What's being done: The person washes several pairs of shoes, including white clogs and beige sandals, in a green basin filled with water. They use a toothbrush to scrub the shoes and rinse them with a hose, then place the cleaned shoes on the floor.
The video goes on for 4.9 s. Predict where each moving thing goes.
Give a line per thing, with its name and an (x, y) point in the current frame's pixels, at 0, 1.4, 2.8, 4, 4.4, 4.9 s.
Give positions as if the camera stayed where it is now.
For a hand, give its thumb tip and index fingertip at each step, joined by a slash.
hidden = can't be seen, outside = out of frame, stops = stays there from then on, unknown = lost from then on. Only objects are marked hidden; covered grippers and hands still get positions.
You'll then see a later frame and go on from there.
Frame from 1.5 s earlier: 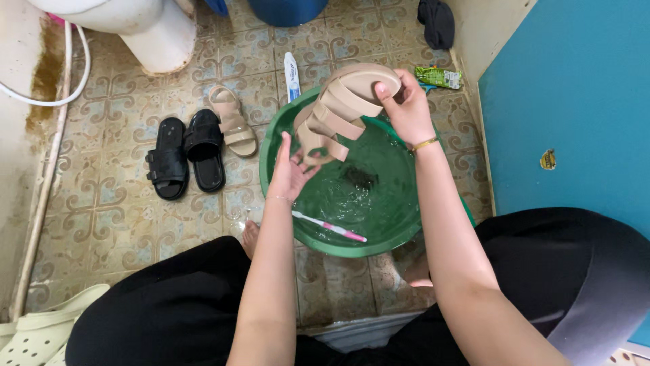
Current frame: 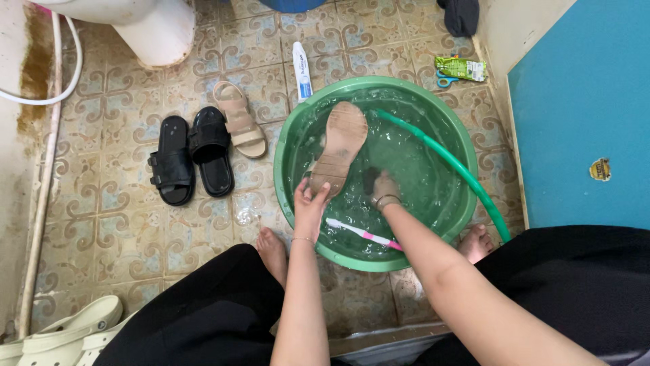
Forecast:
dark scrub brush: (373, 180) (358, 123) (362, 122) (349, 142) (372, 122) (381, 124)
left hand: (325, 185)/(309, 176) (316, 167)/(318, 167) (338, 173)/(325, 169) (340, 177)/(325, 167) (340, 178)/(326, 169) (321, 168)/(319, 171)
right hand: (367, 194)/(381, 183) (355, 131)/(354, 114) (359, 132)/(357, 112) (353, 158)/(339, 141) (371, 129)/(369, 112) (377, 133)/(377, 114)

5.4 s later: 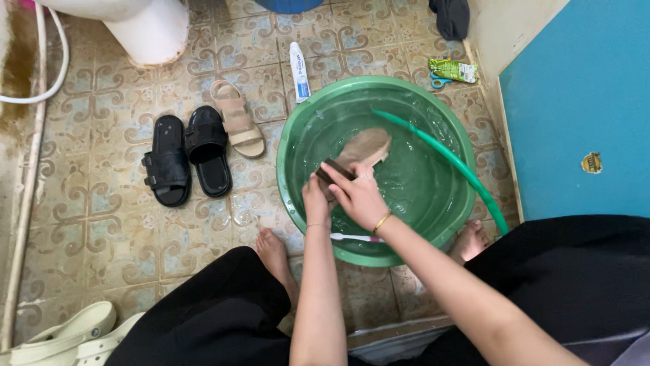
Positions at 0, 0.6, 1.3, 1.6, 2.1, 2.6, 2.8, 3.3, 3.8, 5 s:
beige strappy sandal: (359, 156) (358, 151) (335, 172) (344, 174) (348, 172) (347, 150) (344, 166) (341, 164) (348, 141) (360, 150)
dark scrub brush: (336, 172) (330, 176) (344, 163) (365, 155) (373, 143) (340, 159) (378, 136) (372, 136) (366, 148) (381, 148)
left hand: (313, 173)/(324, 172) (311, 170)/(320, 166) (303, 170)/(316, 166) (315, 171)/(325, 167) (317, 174)/(327, 166) (301, 174)/(313, 165) (303, 171)/(316, 163) (306, 172)/(315, 163) (353, 187)/(335, 170) (363, 195)/(352, 169)
right hand: (335, 186)/(329, 164) (331, 189)/(320, 167) (343, 173)/(336, 156) (355, 163)/(354, 147) (358, 151)/(357, 134) (335, 171)/(329, 151) (367, 144)/(365, 127) (367, 145)/(365, 129) (363, 155)/(368, 135) (370, 147)/(379, 136)

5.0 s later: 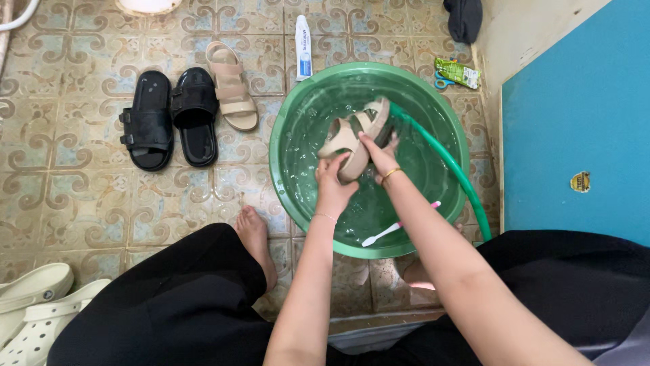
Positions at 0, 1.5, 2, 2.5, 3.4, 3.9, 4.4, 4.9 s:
beige strappy sandal: (357, 138) (368, 49) (337, 105) (338, 143) (313, 133) (338, 144) (335, 141) (317, 154)
pink and white toothbrush: (395, 227) (395, 227) (395, 227) (452, 205) (453, 257) (429, 225) (402, 227) (456, 250)
dark scrub brush: (385, 137) (404, 59) (397, 145) (373, 201) stops
left hand: (355, 184)/(348, 156) (345, 128)/(344, 107) (328, 150)/(316, 141) (301, 173)/(317, 170) (320, 162)/(298, 142) (339, 172)/(310, 140) (337, 173)/(313, 141) (319, 161)/(297, 139)
right hand: (367, 137)/(377, 128) (375, 81)/(403, 31) (397, 140)/(401, 122) (424, 192)/(428, 167) (384, 187)/(384, 185) (362, 183)/(366, 176) (360, 184)/(363, 176) (393, 180)/(390, 172)

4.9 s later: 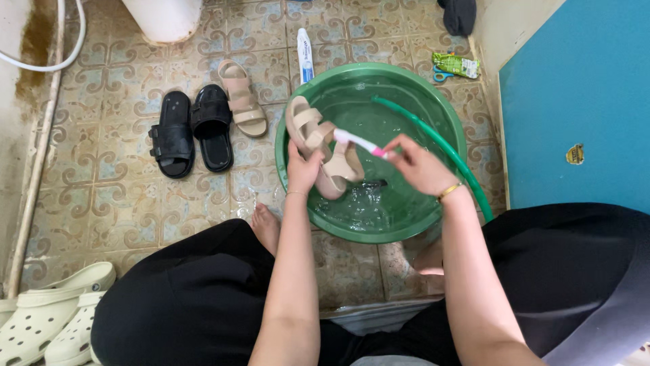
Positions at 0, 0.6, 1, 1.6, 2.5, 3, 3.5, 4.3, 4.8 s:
beige strappy sandal: (319, 145) (334, 150) (335, 148) (337, 153) (341, 157) (342, 172) (343, 167) (345, 152) (339, 150)
pink and white toothbrush: (372, 148) (349, 124) (363, 117) (363, 123) (379, 116) (359, 129) (385, 154) (360, 146) (356, 142)
left hand: (320, 151)/(300, 133) (335, 160)/(316, 137) (337, 169)/(318, 148) (338, 168)/(318, 154) (345, 182)/(323, 166) (354, 174)/(332, 131) (357, 180)/(335, 147) (358, 166)/(336, 135) (353, 162)/(329, 131)
right hand: (384, 160)/(382, 153) (365, 145)/(354, 131) (372, 140)/(364, 125) (374, 136)/(367, 119) (363, 131)/(365, 140) (349, 158)/(352, 157) (381, 159)/(382, 158) (378, 166)/(360, 145) (375, 160)/(356, 142)

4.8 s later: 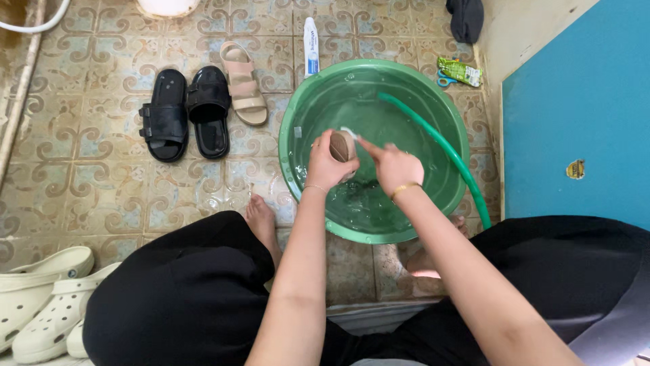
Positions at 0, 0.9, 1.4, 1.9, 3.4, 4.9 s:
beige strappy sandal: (342, 149) (343, 157) (327, 154) (319, 159) (336, 148) (347, 168)
pink and white toothbrush: (365, 143) (358, 148) (380, 171) (390, 173) (365, 146) (369, 137)
left hand: (356, 162)/(332, 130) (357, 171)/(337, 137) (341, 163)/(321, 137) (319, 153)/(296, 136) (323, 180)/(315, 152) (330, 192)/(340, 163)
right hand: (378, 162)/(360, 142) (377, 171)/(362, 149) (383, 183)/(374, 166) (385, 174)/(385, 165) (349, 157)/(342, 145) (368, 155)/(361, 149)

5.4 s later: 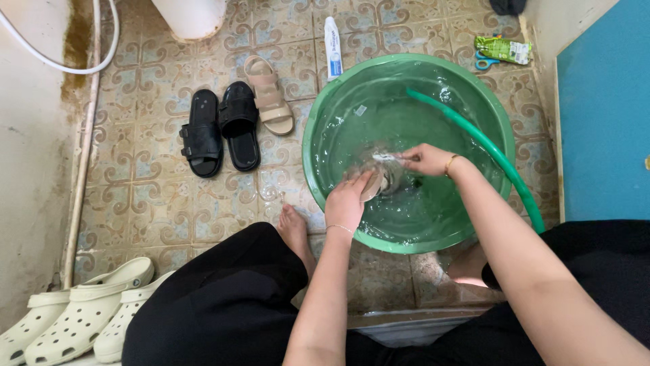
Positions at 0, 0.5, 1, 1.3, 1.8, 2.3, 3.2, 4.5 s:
beige strappy sandal: (374, 175) (375, 178) (379, 179) (381, 184) (370, 137) (366, 128) (358, 124) (362, 143)
pink and white toothbrush: (403, 160) (393, 157) (397, 152) (381, 166) (414, 124) (441, 151) stops
dark scrub brush: (408, 185) (408, 185) (408, 185) (408, 185) (408, 185) (407, 185) (337, 157) (393, 105)
left hand: (359, 196)/(370, 169) (359, 194)/(371, 169) (361, 191)/(376, 171) (361, 190)/(372, 176) (360, 178)/(334, 156) (345, 159)/(330, 155) (316, 154)/(327, 157) (327, 152)/(335, 161)
right hand: (405, 165)/(393, 158) (397, 163)/(387, 160) (399, 162)/(392, 159) (384, 172)/(377, 170) (425, 146)/(424, 128) (398, 181)/(397, 174) (346, 157)/(340, 140) (391, 109)/(391, 103)

